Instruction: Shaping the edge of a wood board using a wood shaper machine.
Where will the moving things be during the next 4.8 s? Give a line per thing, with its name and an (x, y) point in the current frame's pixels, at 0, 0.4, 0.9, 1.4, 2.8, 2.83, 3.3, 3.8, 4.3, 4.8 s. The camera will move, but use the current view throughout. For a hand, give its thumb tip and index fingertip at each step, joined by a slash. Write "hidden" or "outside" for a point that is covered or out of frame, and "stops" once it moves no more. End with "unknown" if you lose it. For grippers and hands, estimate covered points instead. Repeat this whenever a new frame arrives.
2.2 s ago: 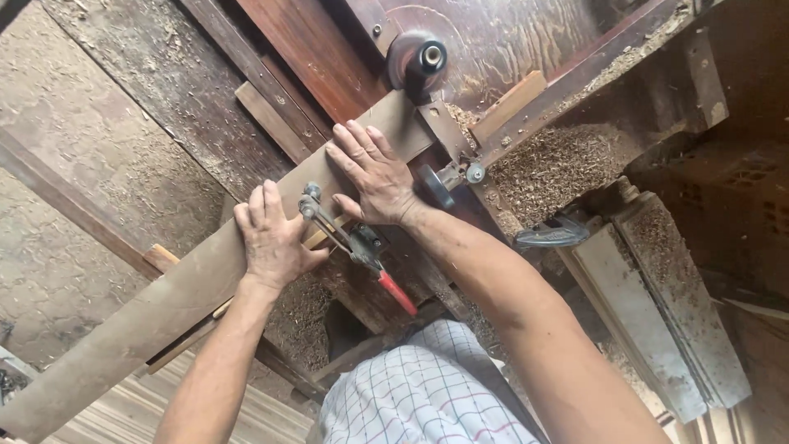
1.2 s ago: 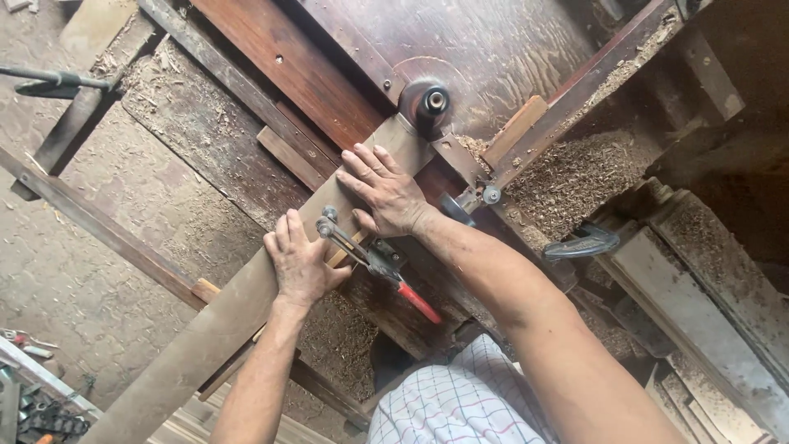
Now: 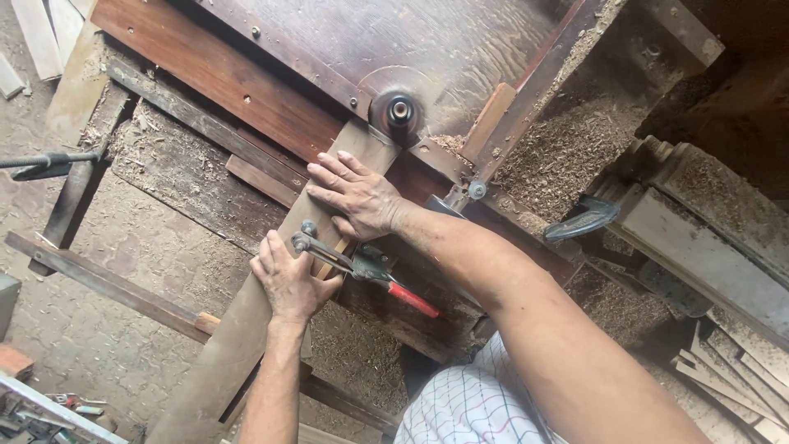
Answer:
long pale wooden board: (253, 314) (237, 332) (221, 327) (185, 316) (243, 356) (246, 365) outside outside outside (580, 320)
reddish wooden sliding jig with red-handled toggle clamp: (302, 296) (289, 298) (273, 275) (254, 256) (310, 306) (320, 310) (409, 356) (392, 363) stops
left hand: (341, 275)/(313, 249) (336, 275)/(309, 244) (325, 263)/(296, 240) (305, 238)/(275, 224) (253, 303)/(239, 319) (250, 310)/(242, 327) outside outside outside (591, 355)/(574, 354)
right hand: (339, 222)/(311, 187) (333, 224)/(305, 186) (324, 207)/(301, 173) (376, 281)/(379, 256) (433, 344)/(422, 321) (442, 350)/(432, 326) (540, 408)/(551, 396) outside (657, 386)/(648, 370) (652, 345)/(657, 353)

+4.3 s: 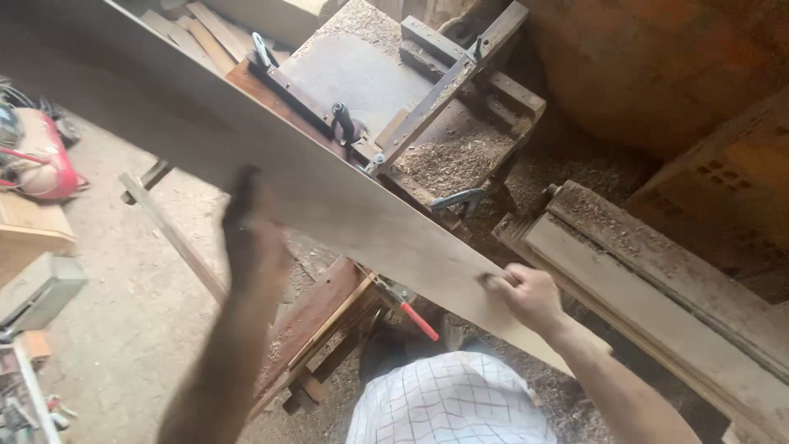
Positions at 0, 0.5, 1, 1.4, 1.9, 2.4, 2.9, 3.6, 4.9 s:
long pale wooden board: (296, 185) (525, 346) (472, 305) (463, 299) (452, 284) (437, 270) (415, 250) (390, 226) (382, 227)
left hand: (253, 188)/(265, 190) (492, 326)/(486, 336) (346, 199)/(337, 205) (358, 202)/(339, 220) (354, 192)/(336, 207) (347, 183)/(335, 197) (329, 172)/(318, 186) (304, 151)/(290, 163) (356, 186)/(348, 206)
right hand: (489, 285)/(506, 299) (641, 414)/(661, 437) (557, 341)/(575, 368) (585, 387)/(609, 410) (572, 368)/(596, 398) (565, 360)/(590, 390) (535, 329)/(561, 358) (487, 285)/(514, 312) (566, 364)/(596, 407)

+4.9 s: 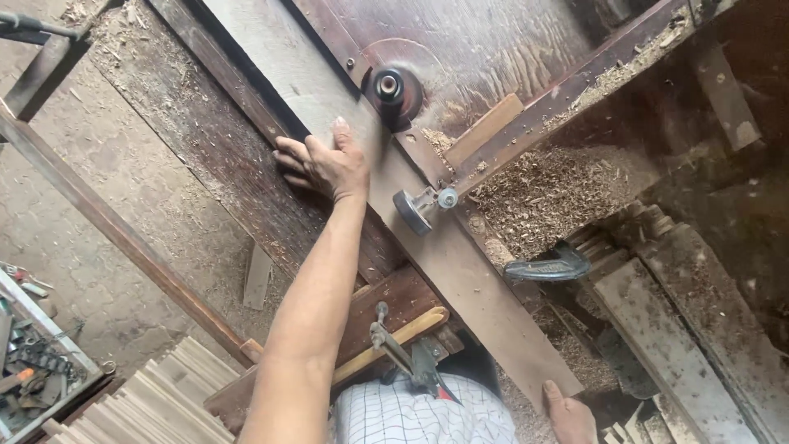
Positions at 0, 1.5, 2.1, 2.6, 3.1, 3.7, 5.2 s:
long pale wooden board: (376, 173) (333, 118) (324, 102) (314, 88) (268, 53) (266, 36) (251, 8)
left hand: (340, 119)/(322, 141) (245, 15)/(209, 37) (383, 174)/(357, 190) (349, 133)/(331, 146) (313, 94)/(296, 110) (360, 150)/(334, 163) (300, 62)/(288, 85)
right hand: (551, 382)/(560, 423) (491, 316)/(486, 345) (483, 325)/(483, 349) (463, 285)/(463, 309) (438, 256)/(439, 287) (375, 276)/(372, 243) (331, 217)/(327, 159)

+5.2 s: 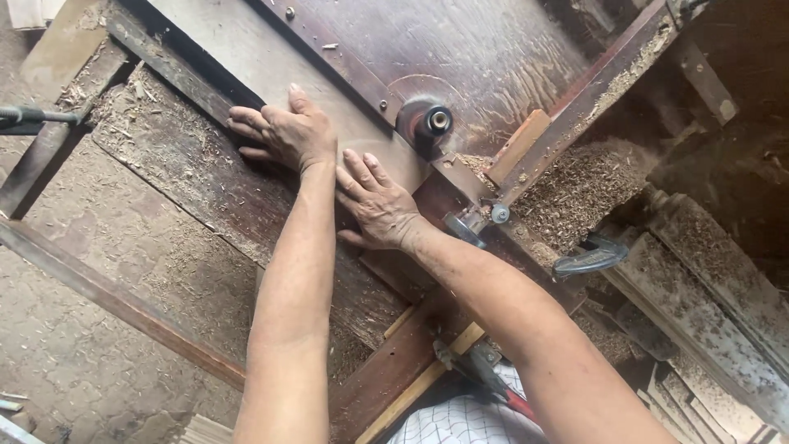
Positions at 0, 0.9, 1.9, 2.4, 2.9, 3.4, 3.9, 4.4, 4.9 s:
long pale wooden board: (234, 37) outside hidden hidden hidden hidden hidden hidden hidden
long pale wooden board: (703, 327) (703, 327) (703, 327) (703, 327) (703, 327) (699, 340) (682, 330) (616, 339) outside
reddish wooden sliding jig with red-handled toggle clamp: (376, 382) (451, 333) (373, 404) (348, 384) (365, 372) stops
left hand: (289, 86)/(273, 111) (357, 177)/(326, 163) (380, 407)/(349, 406) (341, 419)/(310, 433) unknown
right hand: (341, 238)/(328, 180) (437, 354)/(427, 336) (488, 379)/(494, 353) (517, 426)/(518, 398) (603, 373)/(605, 359) (666, 326)/(693, 299) (678, 325)/(669, 311) (643, 357)/(612, 360) (594, 435)/(594, 422)

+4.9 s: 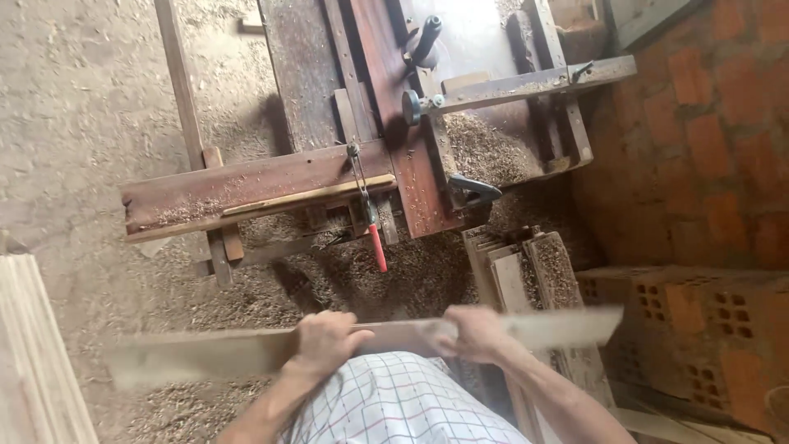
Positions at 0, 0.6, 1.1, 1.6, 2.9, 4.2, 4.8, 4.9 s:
long pale wooden board: (376, 339) (316, 253) (235, 236) (215, 242) (271, 179) (231, 194) (239, 183) (256, 176)
reddish wooden sliding jig with red-handled toggle clamp: (259, 191) (259, 191) (259, 191) (259, 191) (259, 191) (259, 191) (290, 213) (299, 206)
left hand: (376, 337)/(351, 335) (316, 280)/(309, 285) (209, 272)/(217, 296) (168, 253)/(163, 272) (300, 187)/(268, 189) (340, 220)/(337, 191) (339, 219)/(336, 192) (341, 213)/(338, 185)
right hand: (431, 331)/(435, 336) (301, 291)/(300, 265) (403, 194)/(411, 173) (406, 280)/(417, 257) (381, 177)/(390, 156) (367, 263)/(378, 257) (372, 180)/(384, 157) (370, 175)/(382, 145)

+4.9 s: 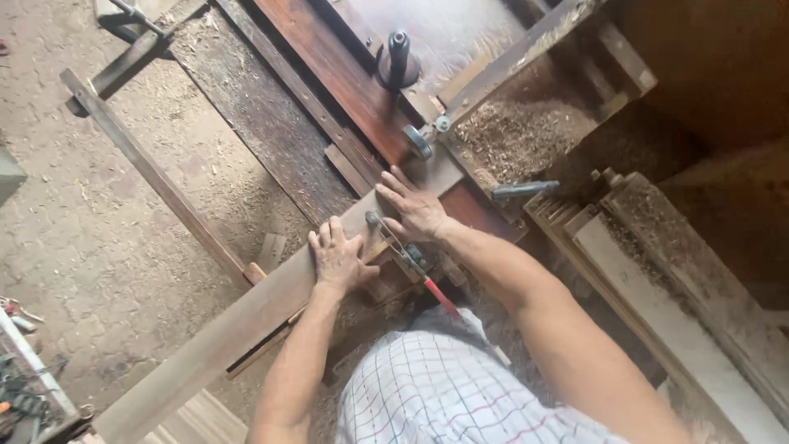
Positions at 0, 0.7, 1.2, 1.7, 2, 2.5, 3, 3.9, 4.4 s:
long pale wooden board: (281, 296) (274, 215) (269, 210) (264, 211) (262, 207) (244, 200) (208, 191) (241, 322) outside
reddish wooden sliding jig with red-handled toggle clamp: (333, 284) (315, 230) (308, 221) (304, 219) (303, 215) (289, 205) (266, 187) (361, 264) (446, 416)
left hand: (375, 268)/(357, 242) (356, 217)/(340, 191) (352, 207)/(334, 182) (349, 205)/(332, 180) (347, 204)/(330, 181) (338, 189)/(321, 162) (328, 161)/(303, 137) (251, 309)/(240, 298) outside
right hand: (383, 218)/(379, 181) (365, 167)/(362, 130) (360, 157)/(357, 120) (358, 155)/(354, 120) (356, 152)/(353, 116) (344, 137)/(343, 107) (360, 170)/(362, 164) (460, 305)/(468, 298) outside

